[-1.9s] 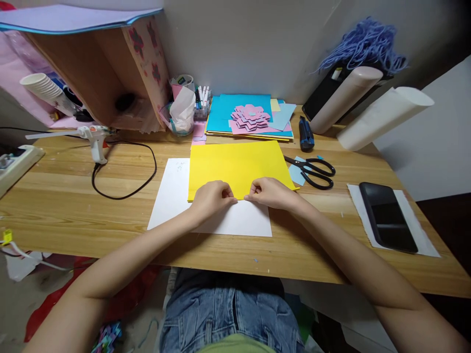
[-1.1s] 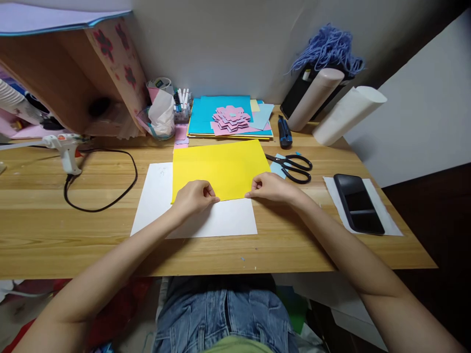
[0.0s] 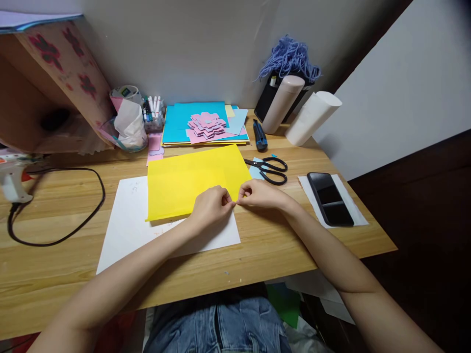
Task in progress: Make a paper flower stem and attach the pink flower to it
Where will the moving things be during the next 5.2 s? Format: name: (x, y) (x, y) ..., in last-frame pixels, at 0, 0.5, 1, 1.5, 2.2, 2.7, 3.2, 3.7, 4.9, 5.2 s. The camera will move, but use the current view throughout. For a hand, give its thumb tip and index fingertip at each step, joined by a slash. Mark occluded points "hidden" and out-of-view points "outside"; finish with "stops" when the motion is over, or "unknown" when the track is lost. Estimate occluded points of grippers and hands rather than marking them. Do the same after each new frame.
left hand: (234, 203)/(229, 205) (234, 202)/(229, 204) (233, 203)/(228, 205) (230, 204)/(231, 209) (233, 199)/(229, 203) (234, 200)/(226, 205) (234, 201)/(226, 204) (228, 205)/(224, 207) (169, 217)/(168, 219) (156, 217)/(154, 219)
right hand: (240, 202)/(243, 203) (254, 199)/(261, 196) (261, 192)/(269, 193) (248, 200)/(247, 206) (251, 196)/(251, 198) (254, 195)/(256, 193) (259, 190)/(262, 190) (237, 204)/(236, 205) (237, 205)/(236, 206) (234, 204)/(235, 206)

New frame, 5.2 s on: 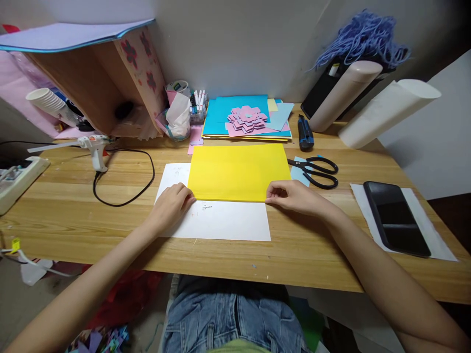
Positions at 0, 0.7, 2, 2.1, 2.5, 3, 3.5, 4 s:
left hand: (193, 198)/(191, 200) (188, 197)/(184, 196) (206, 211)/(213, 192) (218, 214)/(217, 192) (241, 227)/(223, 194) (253, 231)/(240, 193) (252, 230)/(240, 193) (235, 221)/(216, 195)
right hand: (268, 200)/(270, 201) (266, 200)/(267, 199) (264, 194)/(265, 194) (264, 194)/(264, 194) (265, 194)/(265, 193) (266, 194)/(263, 194) (257, 214)/(243, 196) (278, 213)/(266, 194)

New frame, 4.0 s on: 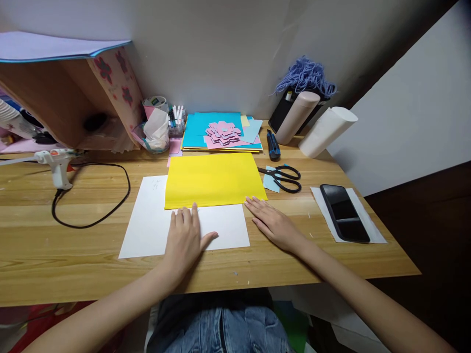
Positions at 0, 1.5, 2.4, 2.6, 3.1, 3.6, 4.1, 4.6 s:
left hand: (216, 232)/(196, 206) (175, 205)/(166, 211) (179, 209)/(186, 209) (180, 210)/(187, 209) (198, 209)/(200, 212) (197, 205)/(193, 209) (177, 207)/(169, 213) (169, 208)/(167, 208)
right hand: (255, 220)/(243, 202) (255, 198)/(257, 198) (245, 203)/(237, 204) (236, 203)/(233, 205) (227, 205)/(228, 207) (227, 202)/(230, 203) (227, 202)/(234, 201) (226, 203)/(234, 201)

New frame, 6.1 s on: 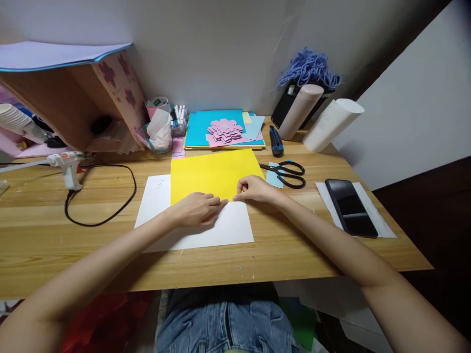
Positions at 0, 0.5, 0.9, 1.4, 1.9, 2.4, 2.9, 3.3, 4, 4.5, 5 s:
left hand: (218, 216)/(227, 205) (217, 215)/(229, 203) (217, 215)/(229, 203) (219, 209)/(229, 202) (225, 200)/(223, 205) (225, 197)/(223, 200) (219, 199)/(213, 201) (200, 200)/(194, 204) (178, 205)/(175, 207) (175, 211)/(180, 210) (178, 207)/(177, 211)
right hand: (233, 199)/(241, 196) (244, 199)/(250, 194) (255, 195)/(263, 190) (269, 192)/(281, 190) (258, 196)/(255, 200) (257, 192)/(255, 195) (257, 190)/(257, 192) (258, 190)/(260, 191) (267, 197)/(258, 197) (265, 195)/(261, 198) (265, 190)/(264, 194)

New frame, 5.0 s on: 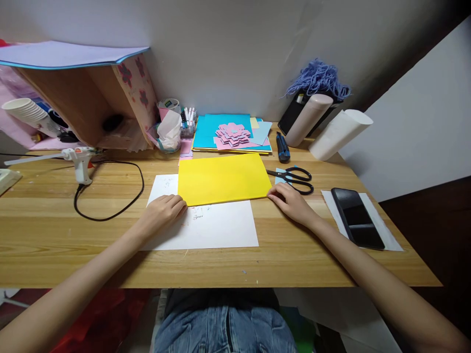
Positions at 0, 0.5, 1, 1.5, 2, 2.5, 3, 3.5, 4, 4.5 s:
left hand: (184, 207)/(183, 210) (185, 201)/(182, 205) (189, 206)/(196, 205) (201, 207)/(205, 207) (210, 201)/(209, 203) (202, 200)/(200, 202) (203, 210)/(214, 204) (202, 211)/(212, 203) (209, 203)/(208, 207) (202, 203)/(207, 205)
right hand: (271, 195)/(270, 198) (268, 194)/(267, 195) (270, 195)/(263, 197) (265, 198)/(260, 199) (260, 196)/(261, 199) (262, 194)/(260, 195) (249, 207)/(239, 198) (246, 215)/(235, 199) (262, 200)/(256, 199) (261, 193)/(258, 196)

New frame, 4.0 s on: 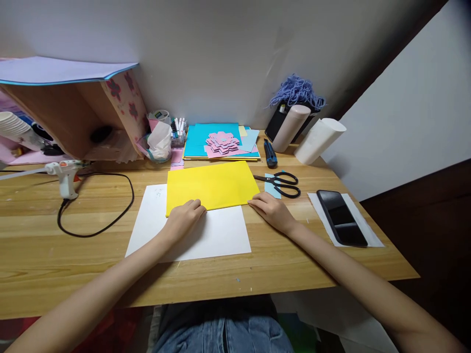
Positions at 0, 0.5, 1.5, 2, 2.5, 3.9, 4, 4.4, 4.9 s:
left hand: (201, 212)/(201, 216) (194, 213)/(199, 214) (180, 210)/(177, 212) (176, 215)/(178, 217) (178, 208)/(176, 211) (173, 214)/(177, 214) (172, 214)/(176, 215) (171, 213)/(173, 215) (179, 210)/(174, 214)
right hand: (253, 206)/(247, 205) (251, 200)/(249, 202) (258, 202)/(252, 202) (256, 201)/(252, 201) (255, 194)/(255, 196) stops

